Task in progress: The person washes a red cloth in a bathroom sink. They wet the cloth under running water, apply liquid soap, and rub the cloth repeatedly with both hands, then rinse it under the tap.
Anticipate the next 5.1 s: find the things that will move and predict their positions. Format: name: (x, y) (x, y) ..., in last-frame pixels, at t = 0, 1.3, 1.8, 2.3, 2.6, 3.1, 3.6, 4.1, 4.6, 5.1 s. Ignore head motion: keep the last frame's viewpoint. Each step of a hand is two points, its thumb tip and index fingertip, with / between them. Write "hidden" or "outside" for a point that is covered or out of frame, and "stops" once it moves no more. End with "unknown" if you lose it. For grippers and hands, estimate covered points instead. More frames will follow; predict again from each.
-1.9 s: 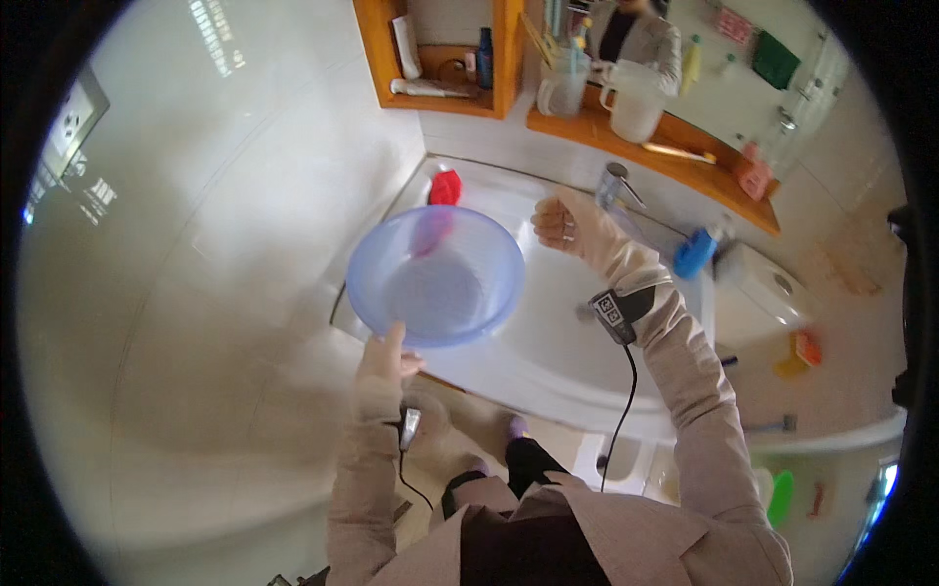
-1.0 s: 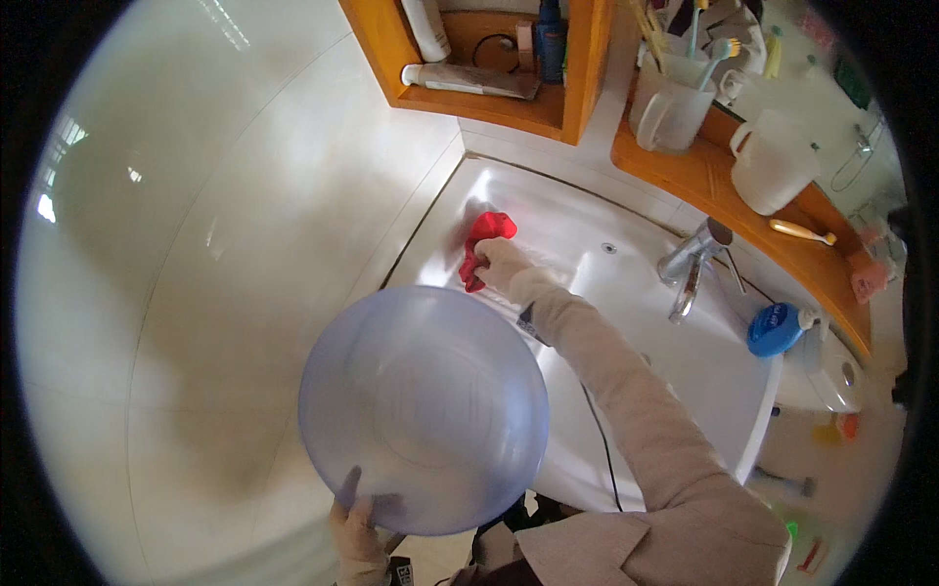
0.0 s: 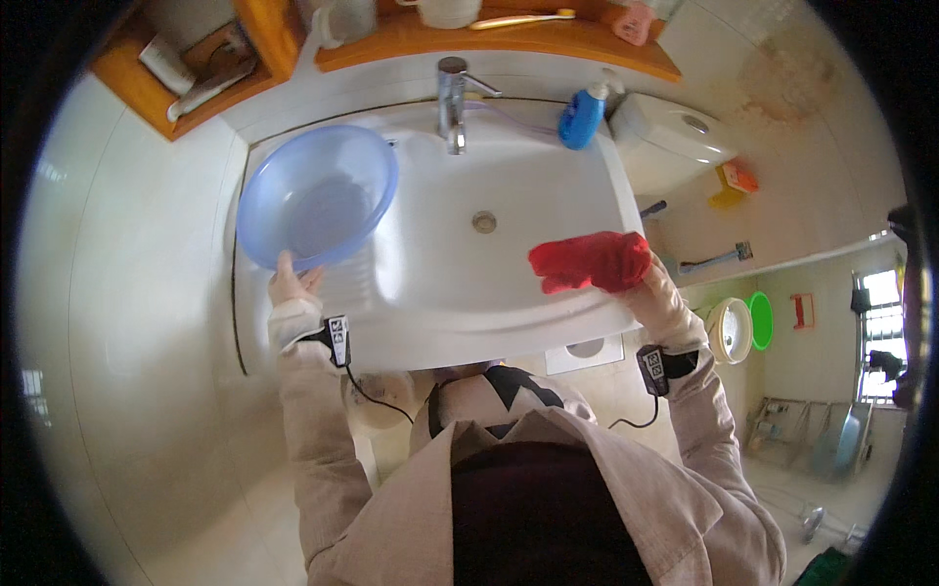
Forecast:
red sock: (590, 262) (504, 167) (505, 190) (487, 194) (501, 184) (508, 194) (496, 182) (503, 179) (501, 168) (465, 165)
left hand: (289, 250)/(291, 253) (456, 168)/(470, 166) (507, 186)/(490, 158) (463, 188)/(456, 175) (503, 182)/(487, 157) (480, 175)/(477, 178) (482, 154)/(482, 161) (486, 174)/(476, 173) (485, 156)/(487, 149) (398, 161)/(416, 145)
right hand: (647, 259)/(615, 244) (561, 146)/(554, 145) (587, 111)/(557, 118) (528, 191)/(516, 191) (520, 164)/(517, 167) (529, 187)/(524, 182) (524, 166)/(518, 170) (550, 139)/(542, 135) (575, 106)/(529, 116) (528, 179)/(525, 164)

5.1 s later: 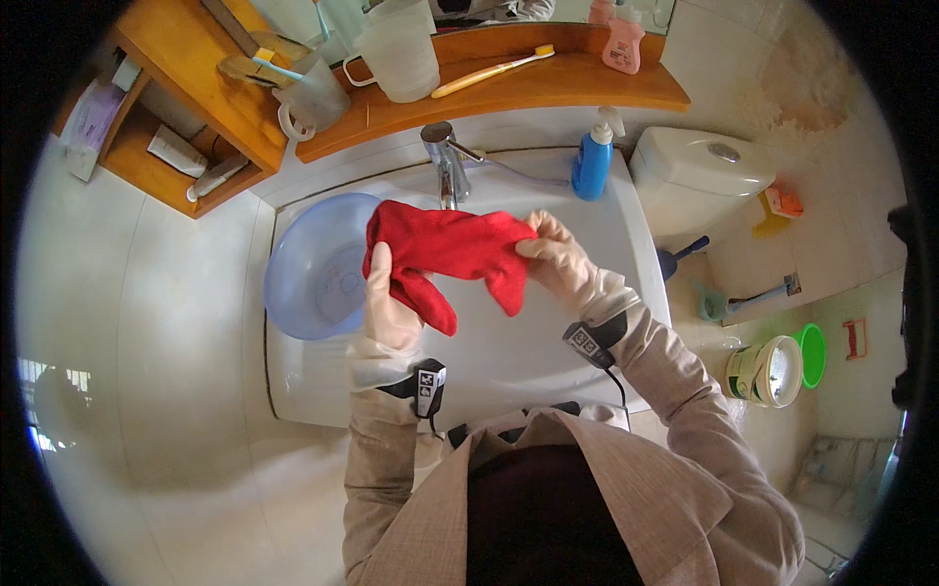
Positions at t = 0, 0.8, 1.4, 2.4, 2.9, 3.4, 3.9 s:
red sock: (449, 245) (509, 270) (496, 246) (514, 211) (496, 245) (491, 266) (484, 255)
left hand: (377, 249)/(402, 226) (485, 268)/(487, 264) (450, 261)/(450, 269) (457, 276)/(478, 287) (441, 267)/(439, 274) (478, 259)/(496, 268) (455, 244)/(459, 247)
right hand: (516, 253)/(514, 236) (526, 253)/(507, 242) (542, 202)/(534, 186) (558, 143)/(564, 136) (552, 221)/(557, 211) (526, 233)/(515, 260) (507, 244)/(501, 233)

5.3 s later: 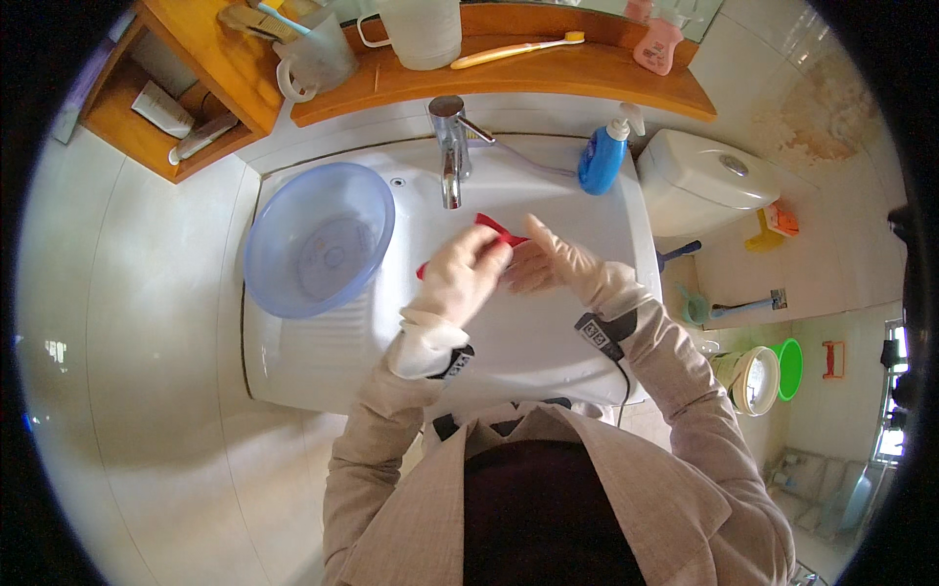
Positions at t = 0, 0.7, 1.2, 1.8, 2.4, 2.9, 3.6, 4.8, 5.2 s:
red sock: (496, 231) (493, 239) (500, 227) (513, 246) (503, 267) (496, 263) (483, 265) (507, 305) (498, 265)
left hand: (506, 251)/(498, 240) (456, 242)/(447, 216) (475, 234)/(496, 226) (498, 244)/(490, 218) (506, 297)/(507, 258) (477, 249)/(484, 247) (450, 226)/(455, 230) (477, 309)/(465, 299) (461, 277)/(438, 257)
right hand: (522, 233)/(509, 261) (534, 250)/(516, 235) (531, 236)/(514, 229) (537, 240)/(534, 226) (524, 262)/(512, 258) (519, 240)/(511, 220) (507, 243)/(500, 243) (526, 303)/(533, 298) (532, 241)/(545, 237)

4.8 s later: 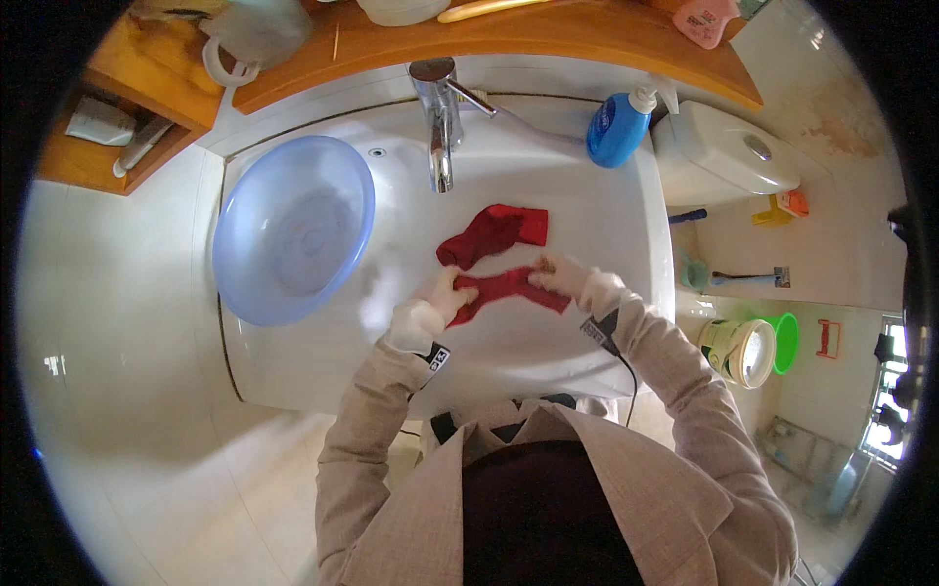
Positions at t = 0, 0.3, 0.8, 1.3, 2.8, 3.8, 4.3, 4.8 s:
red sock: (505, 286) (493, 237) (494, 248) (474, 266) (484, 254) (457, 271) (490, 234) (494, 256)
left hand: (473, 292)/(459, 279) (454, 252)/(427, 230) (464, 262)/(455, 265) (461, 244)/(484, 250) (463, 235)/(477, 242) (442, 253)/(458, 260) (485, 246)/(471, 243) (465, 262)/(472, 263)
right hand: (526, 283)/(533, 275) (531, 211)/(544, 205) (524, 226)/(524, 219) (464, 264)/(472, 256) (487, 228)/(496, 227) (456, 272)/(460, 266) (488, 237)/(491, 224) (525, 214)/(516, 217)

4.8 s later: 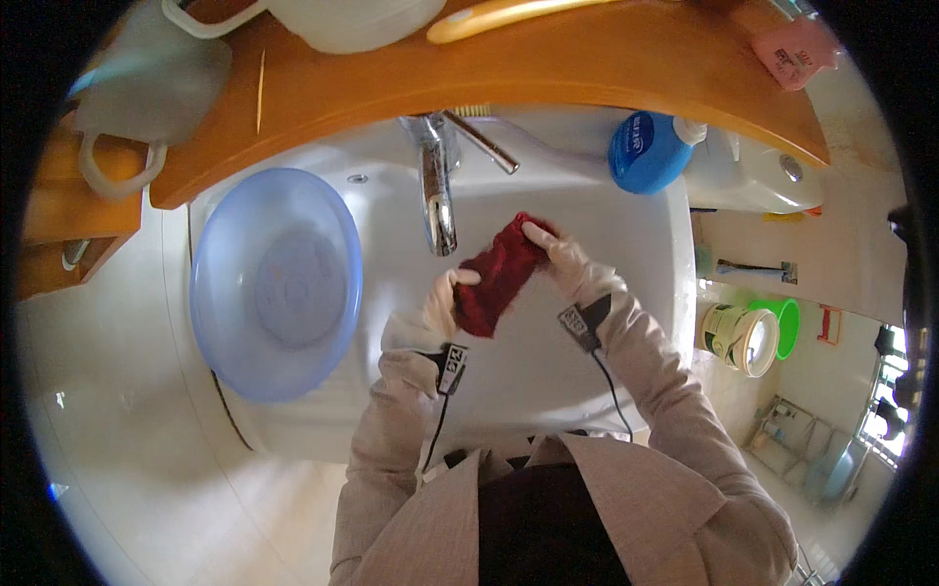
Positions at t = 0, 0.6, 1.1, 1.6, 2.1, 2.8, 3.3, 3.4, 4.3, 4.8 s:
red sock: (497, 274) (487, 264) (473, 289) (483, 266) (488, 268) (481, 260) (496, 254) (493, 260) (494, 280) (505, 296)
left hand: (467, 280)/(473, 278) (437, 271)/(443, 275) (451, 262)/(471, 272) (444, 274)/(440, 272) (461, 274)/(452, 269) (449, 282)/(436, 272) (474, 282)/(461, 264) (480, 278)/(466, 259) (492, 271)/(497, 259) (477, 288)/(484, 258)
right hand: (531, 230)/(521, 228) (536, 238)/(536, 235) (470, 307)/(473, 288) (532, 224)/(545, 214) (540, 231)/(554, 219) (524, 227)/(535, 212) (529, 234)/(526, 232) (544, 238)/(539, 235) (519, 276)/(529, 273) (579, 251)/(557, 207)

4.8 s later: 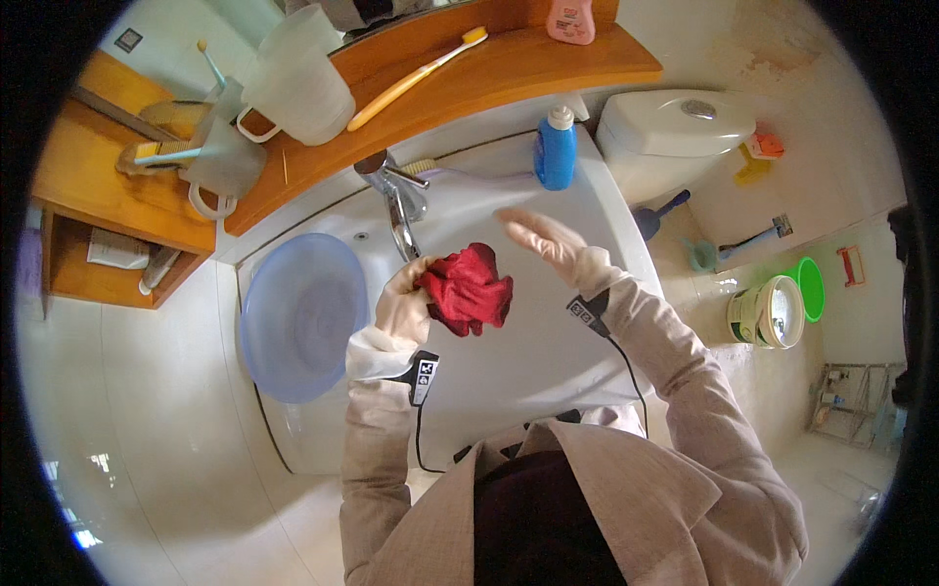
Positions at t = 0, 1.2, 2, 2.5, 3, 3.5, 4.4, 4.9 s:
red sock: (468, 289) (483, 296) (502, 287) (490, 280) (481, 290) (463, 297) (457, 269) (485, 269)
left hand: (444, 285)/(445, 263) (449, 276)/(465, 261) (473, 276)/(487, 251) (468, 265)/(484, 240) (467, 275)/(466, 268) (465, 281)/(469, 275) (438, 274)/(453, 254) (448, 279)/(449, 259)
right hand: (507, 236)/(500, 218) (581, 102)/(576, 104) (582, 99)/(572, 102) (514, 243)/(490, 221) (554, 186)/(498, 191) (538, 205)/(490, 189) (507, 316)/(481, 261) (543, 227)/(527, 225)

